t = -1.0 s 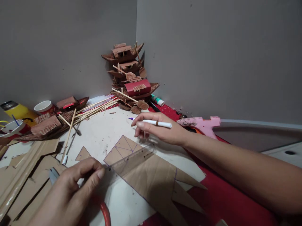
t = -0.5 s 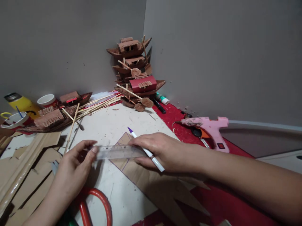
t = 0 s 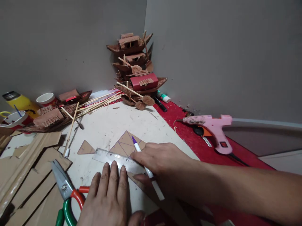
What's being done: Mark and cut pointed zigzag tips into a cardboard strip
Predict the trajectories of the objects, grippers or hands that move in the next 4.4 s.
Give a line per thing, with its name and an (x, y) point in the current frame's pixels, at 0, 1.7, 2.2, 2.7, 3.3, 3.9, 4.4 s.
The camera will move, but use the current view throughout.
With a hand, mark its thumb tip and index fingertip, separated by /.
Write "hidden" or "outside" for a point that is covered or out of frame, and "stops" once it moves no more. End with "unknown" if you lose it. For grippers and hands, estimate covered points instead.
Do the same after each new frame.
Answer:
clear plastic ruler: (122, 163) (130, 166) stops
white marker with purple tip: (147, 168) (143, 137) stops
right hand: (137, 173)/(136, 165) (139, 140)/(132, 135) stops

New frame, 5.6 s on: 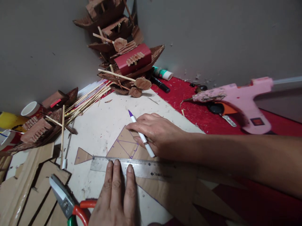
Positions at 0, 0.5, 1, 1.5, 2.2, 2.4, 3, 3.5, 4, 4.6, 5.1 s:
clear plastic ruler: (133, 168) (133, 168) (129, 166) (125, 166) (127, 166) (126, 167) (125, 165) (126, 165) (126, 166) (138, 179) (131, 167)
white marker with purple tip: (141, 134) (141, 134) hidden (102, 160) (98, 160) (97, 161) (111, 160) (124, 161) (127, 168) hidden (227, 158)
left hand: (154, 222)/(130, 169) (155, 222)/(130, 168) (152, 215)/(131, 169) (149, 215)/(130, 168) (147, 216)/(131, 168) (149, 216)/(131, 167) (149, 215)/(131, 168) (153, 214)/(131, 168) (151, 216)/(131, 169) (146, 223)/(133, 179) (115, 204)/(112, 183)
right hand: (139, 138)/(129, 134) (138, 138)/(128, 133) (124, 146)/(113, 143) (111, 154)/(107, 159) (108, 155)/(106, 161) (111, 156)/(107, 162) (123, 154)/(124, 163) (133, 156)/(133, 164) (134, 156)/(132, 162) (175, 133)/(159, 126) (170, 140)/(156, 127)

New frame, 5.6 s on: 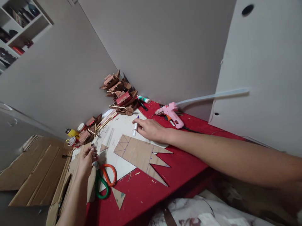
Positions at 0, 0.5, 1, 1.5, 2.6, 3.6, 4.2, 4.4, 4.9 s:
white marker with purple tip: (136, 126) (132, 135) (127, 140) (92, 149) (95, 154) (95, 154) hidden hidden hidden
cardboard strip with zigzag tips: (139, 154) (139, 154) (139, 154) (139, 154) (131, 160) (127, 164) (84, 159) (84, 158) (94, 167)
scissors with green and orange handles: (99, 169) (99, 169) (99, 169) (99, 169) (99, 169) (99, 169) (106, 175) (108, 177) (126, 149)
left hand: (97, 148)/(96, 145) (104, 145)/(103, 142) (126, 140)/(124, 132) (93, 149)/(92, 148) (121, 154)/(117, 143) (107, 160)/(107, 149) (67, 161)/(65, 161) (68, 161)/(66, 160) (73, 165)/(77, 158)
right hand: (138, 128)/(133, 123) (133, 137)/(127, 131) (131, 141)/(121, 132) (137, 147)/(136, 138) (131, 139)/(132, 141) (126, 140)/(130, 146) unknown

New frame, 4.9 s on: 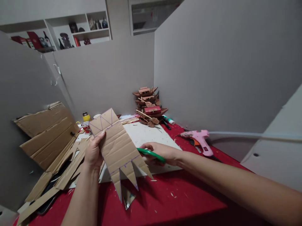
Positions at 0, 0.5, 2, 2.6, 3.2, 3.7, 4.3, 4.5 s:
cardboard strip with zigzag tips: (117, 148) (133, 172) (104, 124) (93, 124) (91, 125) (100, 125) (103, 125) (104, 126)
scissors with green and orange handles: (142, 151) (153, 124) (158, 149) (175, 143) (157, 156) (155, 161) stops
left hand: (107, 132)/(107, 130) (133, 148)/(132, 143) (127, 136)/(125, 141) (116, 134)/(117, 138) (117, 135)/(119, 135) (125, 138)/(127, 139) (128, 138)/(130, 141) (129, 139)/(130, 143)
right hand: (140, 159)/(141, 155) (157, 129)/(153, 127) (155, 151)/(152, 145) (165, 146)/(161, 142) (157, 163)/(154, 163) (154, 169)/(157, 168) stops

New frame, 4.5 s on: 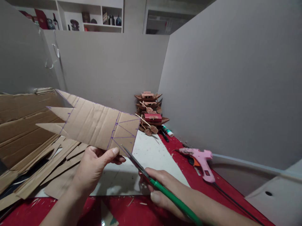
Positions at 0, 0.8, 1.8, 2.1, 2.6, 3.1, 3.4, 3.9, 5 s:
cardboard strip with zigzag tips: (92, 124) (94, 125) (95, 124) (95, 125) (97, 125) (99, 126) stops
left hand: (121, 147)/(122, 152) (122, 149)/(124, 155) (124, 150)/(125, 155) (122, 148)/(124, 156) (120, 146)/(125, 161) (122, 146)/(125, 164) (122, 147)/(126, 165) (123, 149)/(127, 168) (120, 146)/(125, 163)
right hand: (146, 198)/(147, 191) (145, 198)/(145, 191) (146, 193)/(149, 198) (147, 192)/(151, 200) (145, 190)/(149, 197) (147, 192)/(154, 200) (145, 190)/(147, 199) (144, 192)/(146, 200) (145, 191)/(144, 195)

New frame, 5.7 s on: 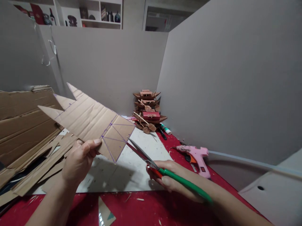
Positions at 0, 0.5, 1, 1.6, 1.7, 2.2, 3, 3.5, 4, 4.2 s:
cardboard strip with zigzag tips: (87, 119) (94, 121) (93, 120) (96, 121) (96, 121) (97, 121) (99, 121) (100, 120) stops
scissors with green and orange handles: (155, 167) (149, 170) stops
left hand: (100, 140)/(103, 146) (118, 145)/(120, 140) (119, 145)/(118, 134) (120, 148)/(120, 142) (120, 148)/(121, 142) (121, 149)/(122, 144) (122, 151)/(122, 139) (122, 153)/(122, 143) (124, 152)/(124, 147) (124, 151)/(123, 147)
right hand: (161, 179)/(160, 184) (149, 184)/(156, 187) (151, 185)/(154, 187) (151, 183)/(153, 187) (151, 183)/(152, 187) (149, 186)/(145, 184) (151, 185)/(149, 188) (149, 186)/(149, 190) (150, 189)/(148, 187) (150, 188)/(149, 187)

